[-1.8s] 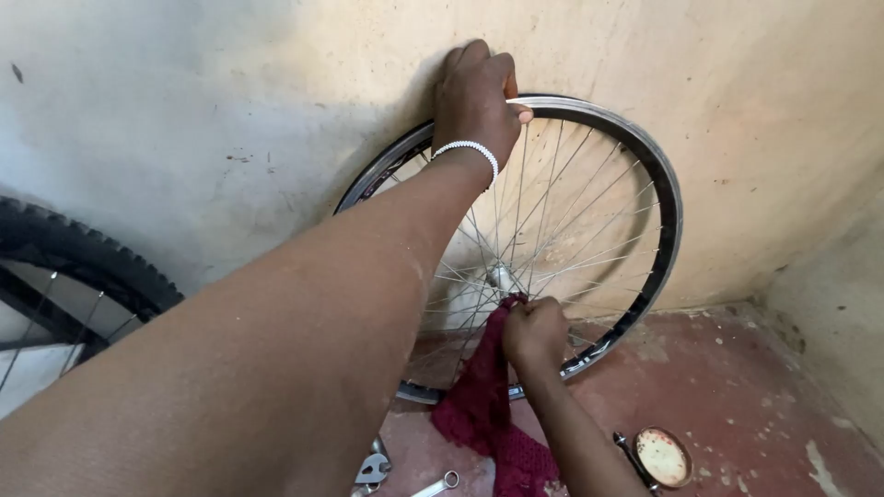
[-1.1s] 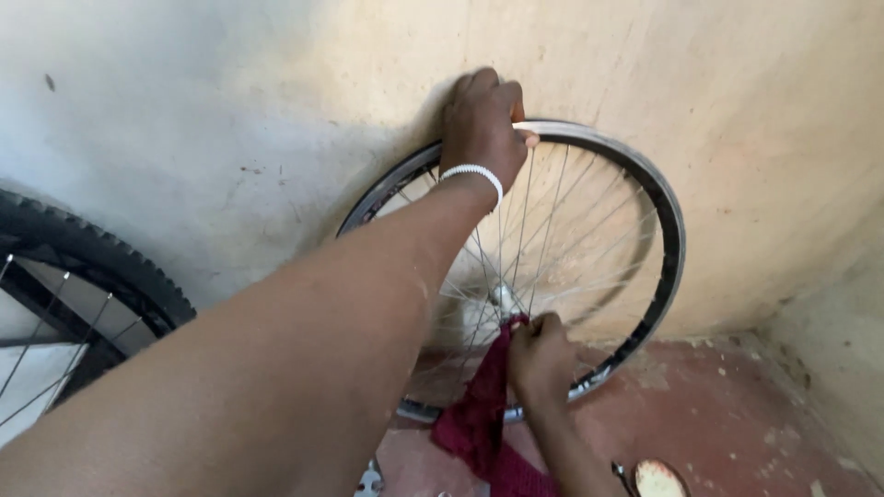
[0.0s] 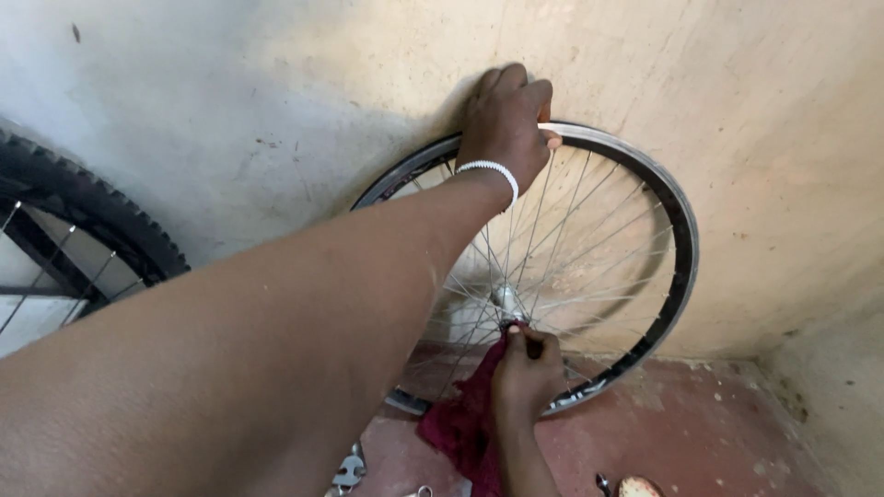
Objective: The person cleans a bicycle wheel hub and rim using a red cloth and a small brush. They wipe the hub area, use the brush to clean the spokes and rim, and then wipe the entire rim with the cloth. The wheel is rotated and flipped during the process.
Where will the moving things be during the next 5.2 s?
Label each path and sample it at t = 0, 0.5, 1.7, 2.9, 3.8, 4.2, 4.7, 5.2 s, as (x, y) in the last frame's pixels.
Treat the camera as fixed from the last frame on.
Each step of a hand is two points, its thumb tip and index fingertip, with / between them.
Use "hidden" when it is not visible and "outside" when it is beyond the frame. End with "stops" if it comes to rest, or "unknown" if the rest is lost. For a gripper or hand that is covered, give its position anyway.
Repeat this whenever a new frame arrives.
dark red cloth: (466, 414) (467, 407) (457, 412) (486, 437) (457, 437) (461, 434) (465, 422) (462, 441)
right hand: (516, 335)/(522, 338) (519, 343)/(524, 328) (529, 336)/(527, 328) (546, 358)/(551, 341) (498, 351)/(504, 344) (514, 337)/(520, 337) (525, 327)/(535, 337) (507, 338)/(514, 330)

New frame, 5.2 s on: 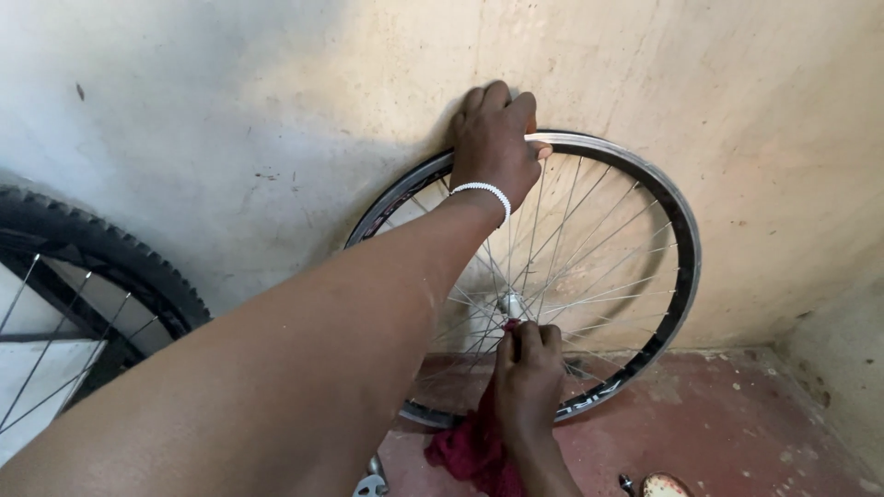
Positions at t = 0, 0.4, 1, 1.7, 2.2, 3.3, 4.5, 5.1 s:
right hand: (507, 338)/(513, 330) (507, 337)/(514, 330) (504, 334)/(506, 328) (518, 353)/(527, 357) (523, 356)/(532, 339) (523, 352)/(529, 335) (528, 344)/(533, 337) (518, 344)/(520, 340)

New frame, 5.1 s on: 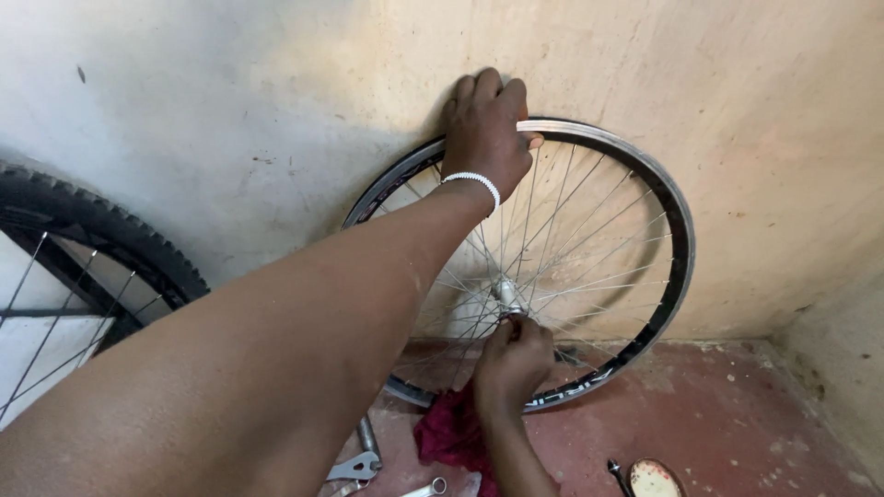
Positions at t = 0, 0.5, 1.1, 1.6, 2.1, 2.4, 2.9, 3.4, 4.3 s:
bicycle wheel without tire: (511, 276) (510, 275) (513, 279) (515, 281) (534, 312) (524, 352) (463, 377) (438, 405) (481, 385)
dark red cloth: (449, 431) (462, 422) (461, 445) (473, 432) (526, 467) outside outside outside outside
left hand: (529, 138)/(520, 125) (529, 134)/(518, 122) (530, 137)/(519, 125) (536, 139)/(523, 129) (552, 162)/(539, 145) (551, 237)/(485, 237) (293, 234)/(259, 264) (190, 323)/(191, 332) (146, 407)/(150, 343)
right hand: (507, 326)/(510, 323) (535, 356)/(522, 365) (503, 339)/(513, 326) (547, 330)/(534, 325) (640, 385)/(630, 379) (814, 339)/(781, 352) (686, 380)/(670, 416) (719, 473)/(671, 460) (746, 477)/outside

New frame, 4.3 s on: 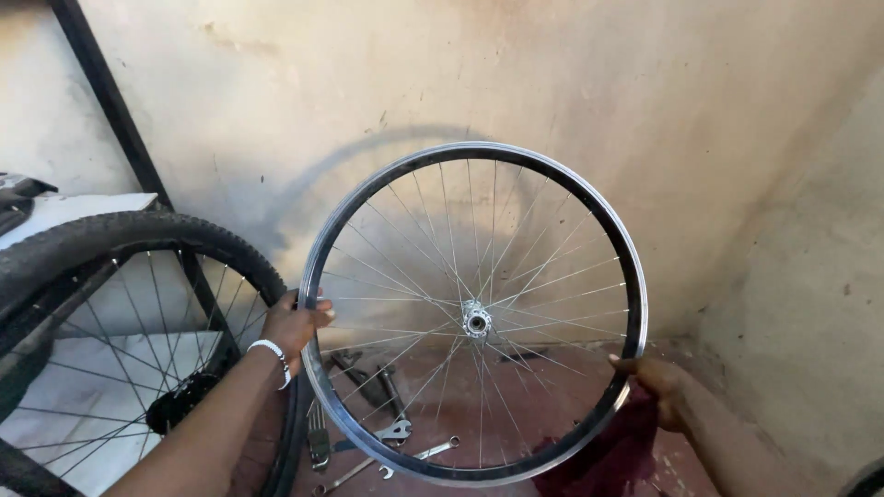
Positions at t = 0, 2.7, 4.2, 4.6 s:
bicycle wheel without tire: (474, 315) (488, 300) stops
dark red cloth: (608, 456) (537, 405) stops
left hand: (325, 317)/(319, 295) (440, 297)/(442, 299) (493, 300)/(489, 288) (499, 303)/(497, 296)

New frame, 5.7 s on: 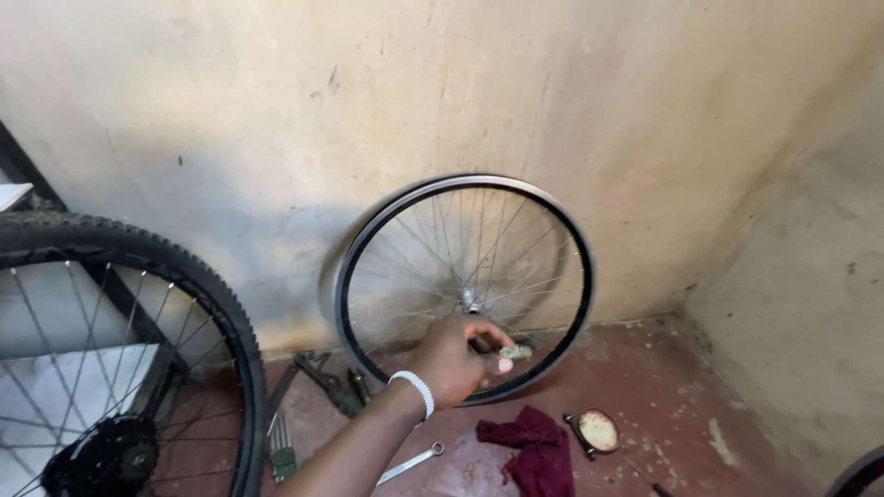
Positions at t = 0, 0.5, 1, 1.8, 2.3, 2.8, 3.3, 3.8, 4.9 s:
yellow toothbrush: (477, 359) (457, 354) (456, 332) (455, 337) (462, 327) (429, 314) (435, 315) (453, 298) (449, 292)
red-handled pliers: hidden (570, 374) (550, 344) (540, 351) (535, 344) (496, 339) (500, 336) (512, 351) (519, 351)
left hand: (500, 372)/(508, 359) (497, 345)/(506, 334) (502, 331)/(506, 317) (499, 332)/(505, 326) (497, 326)/(493, 312) (465, 301)/(484, 300) (452, 303)/(480, 296) (470, 304)/(486, 301) (468, 305)/(484, 299)

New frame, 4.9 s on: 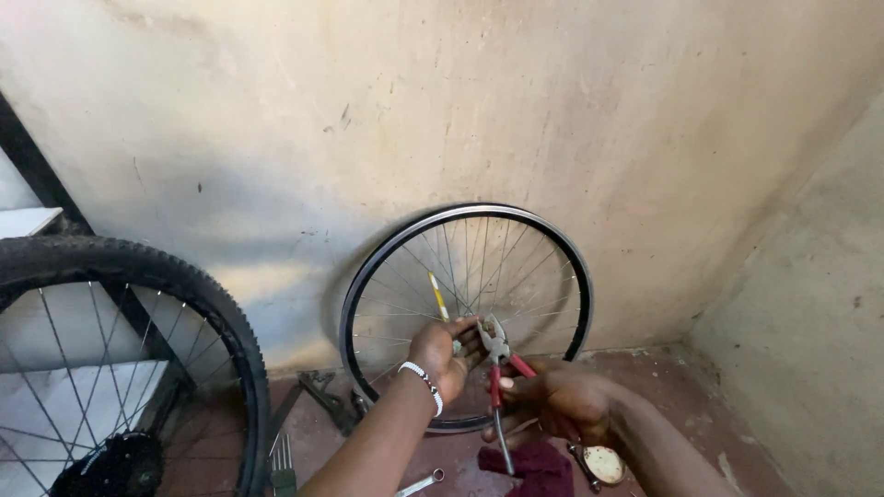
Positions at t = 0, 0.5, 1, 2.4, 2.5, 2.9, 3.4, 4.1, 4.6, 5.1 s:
yellow toothbrush: (443, 309) (445, 313) (446, 304) (365, 338) (367, 341) (367, 347) (370, 374) (445, 402) outside outside
red-handled pliers: (503, 367) (505, 364) (496, 359) (311, 456) stops
silver combination wrench: (414, 487) (414, 487) (414, 487) (414, 487) (399, 489) (358, 453) stops
blue-handled cone wrench: (345, 467) (345, 467) (345, 467) (345, 467) (345, 467) (335, 457) outside outside outside hidden
long dull steel wrench: hidden hidden hidden outside outside outside (321, 482) stops
left hand: (462, 322)/(477, 317) (459, 317)/(474, 313) (457, 312)/(474, 312) (365, 354)/(367, 370) (366, 356)/(368, 372) (366, 367)/(364, 387) (364, 387)/(360, 405) (430, 415)/(434, 426) (512, 477)/(502, 461) (499, 490)/(493, 477)
right hand: (504, 381)/(498, 388) (504, 363)/(483, 379) (502, 362)/(481, 376) unknown

